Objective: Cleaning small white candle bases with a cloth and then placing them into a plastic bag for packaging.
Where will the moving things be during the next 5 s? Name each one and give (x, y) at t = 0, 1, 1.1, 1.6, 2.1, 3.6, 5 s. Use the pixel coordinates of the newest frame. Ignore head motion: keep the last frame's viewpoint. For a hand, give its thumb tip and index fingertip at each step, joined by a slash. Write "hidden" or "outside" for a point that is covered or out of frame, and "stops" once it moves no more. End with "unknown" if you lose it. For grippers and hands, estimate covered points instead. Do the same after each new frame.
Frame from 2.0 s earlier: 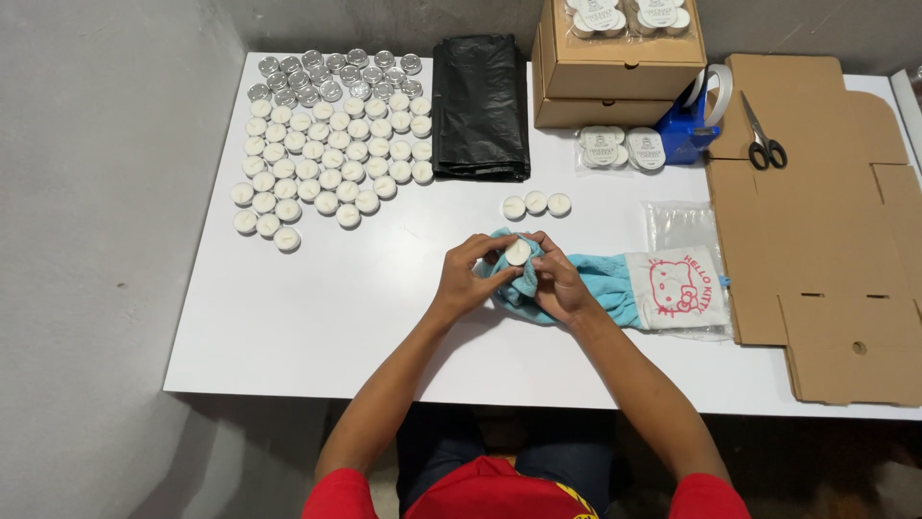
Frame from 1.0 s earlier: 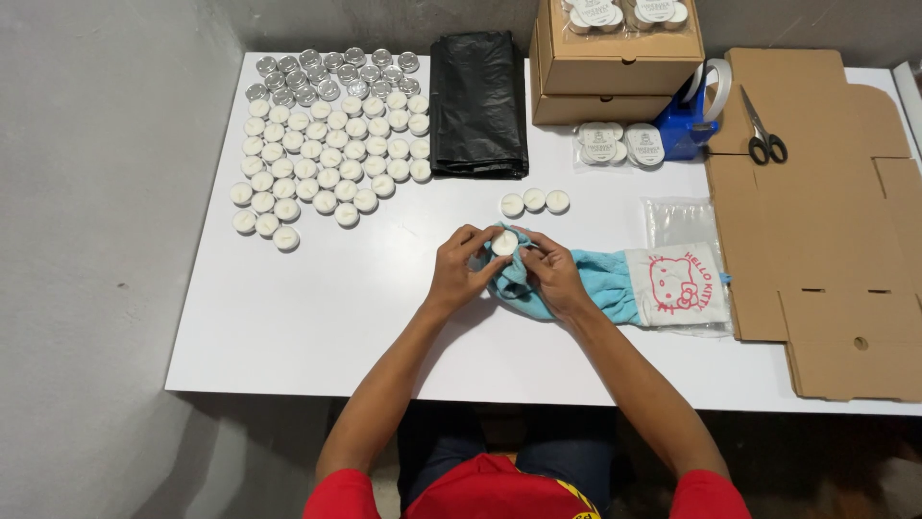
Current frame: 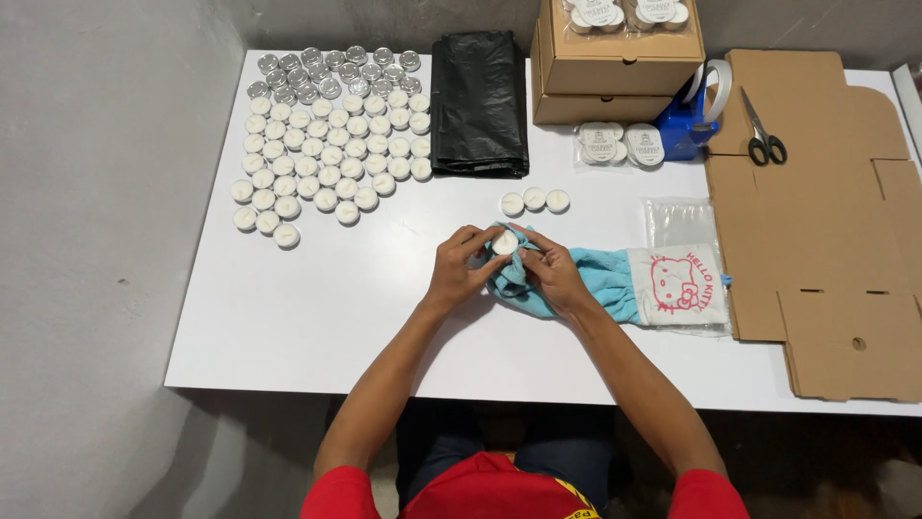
white tealight candle: (504, 244) (503, 243) (502, 244) (504, 245) (505, 244) (487, 211) (487, 211)
blue and white Hello Kitty cloth: (609, 283) (607, 283) (606, 283) (607, 283) (607, 284) (614, 284) (840, 303)
left hand: (508, 254)/(501, 228) (507, 255)/(501, 227) (506, 256)/(500, 228) (508, 258)/(502, 229) (508, 257)/(503, 227) (497, 234)/(468, 194) (475, 234)/(473, 222)
right hand: (518, 251)/(512, 235) (522, 252)/(516, 238) (516, 252)/(509, 232) (525, 250)/(518, 235) (523, 252)/(520, 240) (566, 259)/(543, 265) (773, 315)/(839, 288)

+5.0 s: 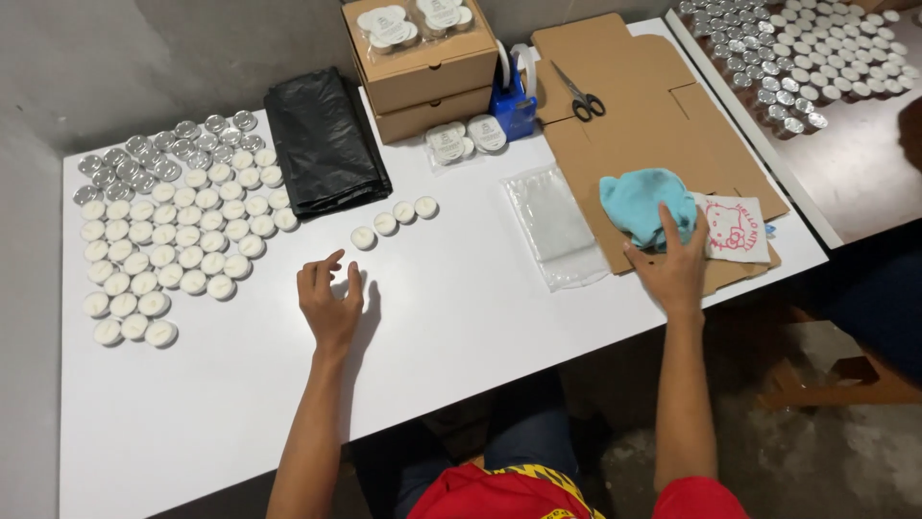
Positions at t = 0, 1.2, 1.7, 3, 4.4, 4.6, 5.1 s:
small clear plastic bag: (555, 228) (554, 225) (554, 226) (434, 264) (380, 276) stops
left hand: (351, 264)/(343, 254) (538, 255)/(542, 235) (542, 258)/(540, 239) (386, 274)/(398, 249) (346, 273)/(362, 253) (355, 280)/(367, 258) (345, 280)/(356, 261)
right hand: (626, 245)/(662, 205) (582, 260)/(581, 269) (573, 262)/(577, 265) (462, 250)/(454, 260) (412, 261)/(385, 253) (417, 266)/(385, 247) (420, 252)/(401, 261)

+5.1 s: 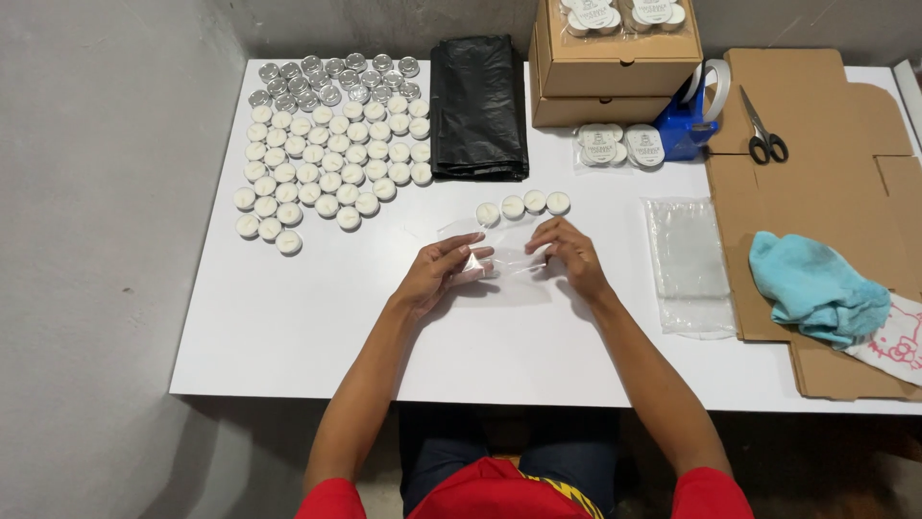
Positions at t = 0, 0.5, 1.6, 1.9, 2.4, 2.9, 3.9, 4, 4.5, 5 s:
white tealight candle: (558, 203) (558, 200) (544, 233) (539, 237) (526, 247) (519, 242) (501, 237) (499, 237) (494, 241) (487, 232)
left hand: (469, 250)/(482, 235) (465, 244)/(477, 228) (472, 248)/(480, 227) (476, 250)/(480, 232) (484, 259)/(500, 235) (481, 262)/(497, 235) (485, 250)/(493, 238) (488, 250)/(496, 237) (491, 251)/(500, 237) (477, 241)/(492, 236)
right hand: (550, 246)/(526, 249) (551, 215)/(568, 193) (534, 246)/(548, 221) (529, 251)/(542, 226) (538, 265)/(532, 230) (538, 253)/(534, 247) (552, 260)/(518, 242) (553, 259)/(518, 239) (551, 263)/(513, 244) (558, 250)/(530, 233)

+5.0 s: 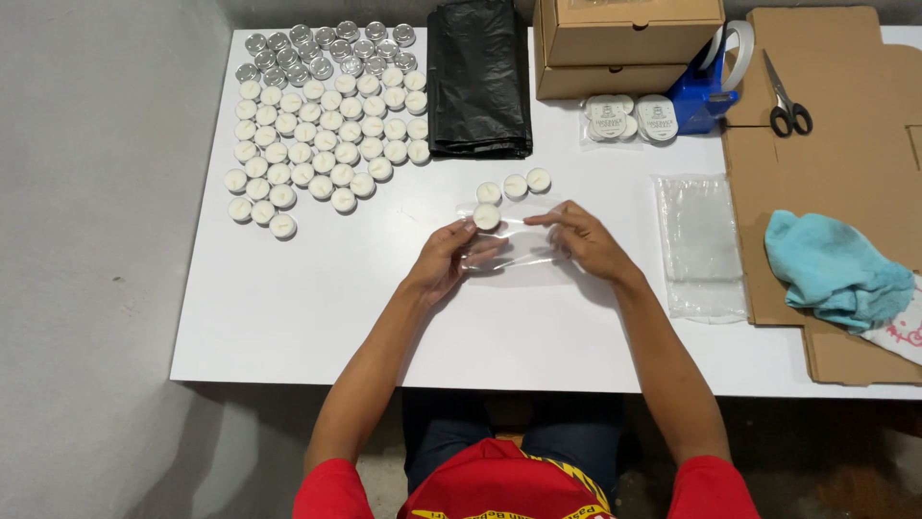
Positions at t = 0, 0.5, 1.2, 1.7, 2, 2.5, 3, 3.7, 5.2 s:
white tealight candle: (514, 186) (514, 186) (514, 186) (514, 186) (514, 186) (514, 186) (514, 186) (514, 186) (562, 207)
white tealight candle: (537, 179) (539, 181) (550, 208) (530, 230) (513, 235) (497, 244) (485, 247) (471, 235) (472, 244)
white tealight candle: (487, 216) (471, 209) (473, 210) (482, 217) (481, 217) (484, 217) (482, 219) (464, 210) (469, 216)
small clear plastic bag: (511, 238) (498, 224) (500, 226) (507, 234) (507, 231) (507, 234) (504, 231) (492, 217) (503, 225)
left hand: (476, 227)/(492, 220) (460, 219)/(477, 211) (462, 221)/(478, 211) (471, 226)/(488, 216) (470, 226)/(486, 215) (473, 227)/(486, 214) (473, 229)/(491, 213) (449, 220)/(471, 206) (453, 219)/(474, 208)
right hand: (561, 234)/(532, 217) (535, 194)/(549, 172) (544, 225)/(555, 191) (543, 249)/(530, 214) (542, 236)/(535, 211) (553, 224)/(518, 238) (534, 222)/(538, 253) (574, 181)/(562, 184) (556, 222)/(564, 195)

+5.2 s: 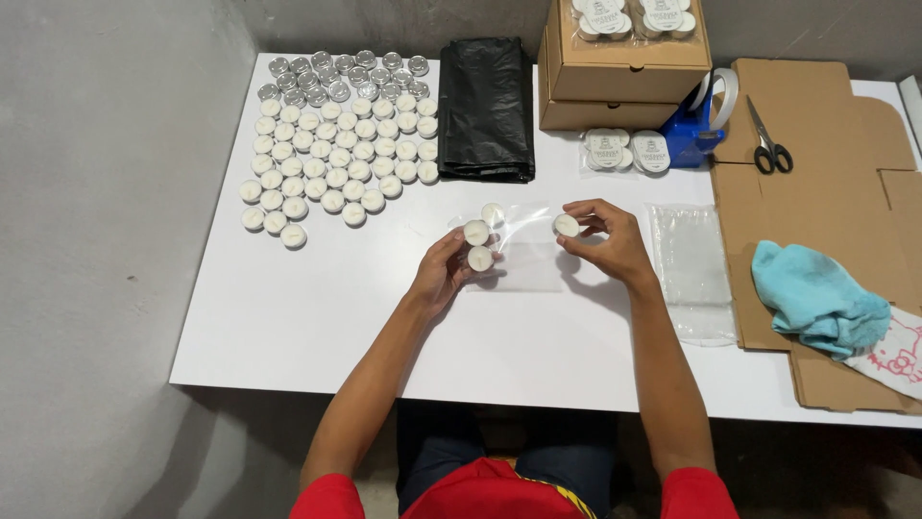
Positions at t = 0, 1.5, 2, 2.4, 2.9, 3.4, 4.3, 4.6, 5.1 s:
white tealight candle: (493, 213) (493, 213) (493, 213) (493, 213) (499, 214) (548, 210) (525, 253) (518, 254) (516, 257)
white tealight candle: (566, 226) (520, 250) (514, 241) (496, 228) (471, 214) (483, 222) (501, 238) stops
white tealight candle: (480, 258) (497, 273) (496, 274) (481, 262) (459, 249) (469, 254) (480, 266) stops
white tealight candle: (477, 232) (494, 247) (490, 248) (472, 237) (448, 226) (458, 230) (476, 242) stops
small clear plastic bag: (509, 242) (522, 259) (520, 257) (504, 238) (481, 224) (493, 232) (506, 250) stops
left hand: (461, 234)/(482, 225) (491, 248)/(501, 250) (486, 246)/(505, 243) (462, 232)/(485, 219) (436, 223)/(456, 208) (447, 229)/(467, 213) (465, 238)/(484, 227) stops
right hand: (560, 241)/(568, 216) (542, 265)/(534, 264) (542, 255)/(527, 249) (586, 209)/(570, 210) (493, 226)/(508, 212) (545, 229)/(554, 204) (540, 274)/(524, 246) (538, 259)/(527, 244) (550, 238)/(530, 243)

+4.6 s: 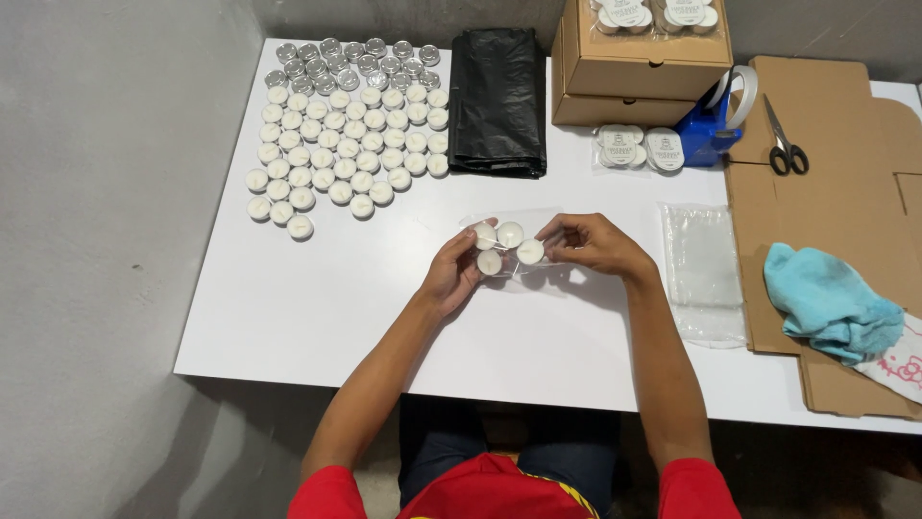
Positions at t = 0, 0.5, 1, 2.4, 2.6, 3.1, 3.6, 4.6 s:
white tealight candle: (530, 251) (528, 254) (510, 248) (536, 238) stops
white tealight candle: (510, 234) (511, 231) (497, 225) (557, 239) stops
white tealight candle: (490, 261) (495, 263) (487, 258) (526, 256) stops
white tealight candle: (484, 236) (486, 237) (474, 235) (552, 260) stops
small clear plastic bag: (516, 245) (518, 242) (504, 234) (544, 235) stops
left hand: (473, 233)/(492, 220) (475, 234)/(496, 219) (471, 233)/(485, 215) (517, 219)/(529, 219) (515, 221)/(526, 221) (517, 221)/(531, 214) stops
right hand: (549, 256)/(538, 240) (560, 235)/(541, 239) (559, 235)/(532, 242) (568, 215)/(556, 212) (570, 212)/(566, 214) (569, 217)/(567, 220) (569, 219)/(566, 215) (667, 158)/(684, 160)

